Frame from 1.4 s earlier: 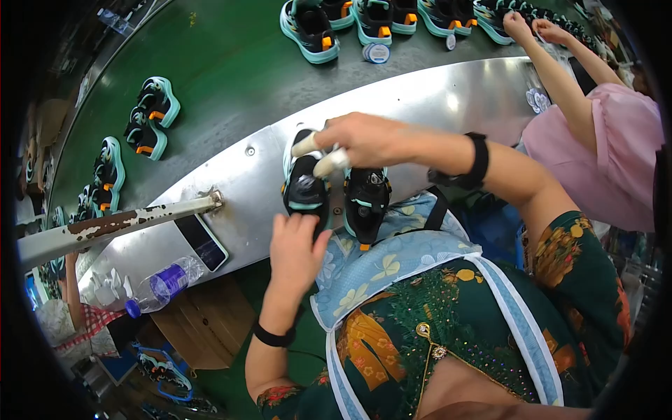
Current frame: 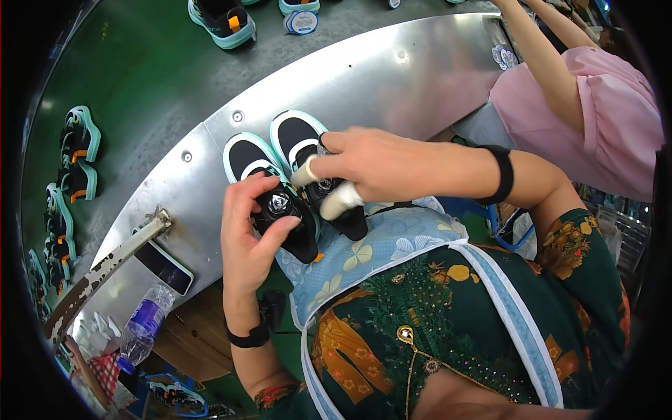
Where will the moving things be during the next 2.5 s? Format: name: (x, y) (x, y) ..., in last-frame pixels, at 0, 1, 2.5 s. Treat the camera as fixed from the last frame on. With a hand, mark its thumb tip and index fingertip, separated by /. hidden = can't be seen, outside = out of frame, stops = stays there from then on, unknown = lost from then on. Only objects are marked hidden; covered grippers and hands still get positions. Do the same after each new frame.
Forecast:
black and mint sneaker: (314, 170) (317, 168) (326, 158)
left hand: (285, 215)/(275, 183) (298, 213)/(282, 186) (338, 193)/(354, 187)
right hand: (334, 205)/(329, 178) (338, 198)/(325, 174) (355, 172)/(322, 164)

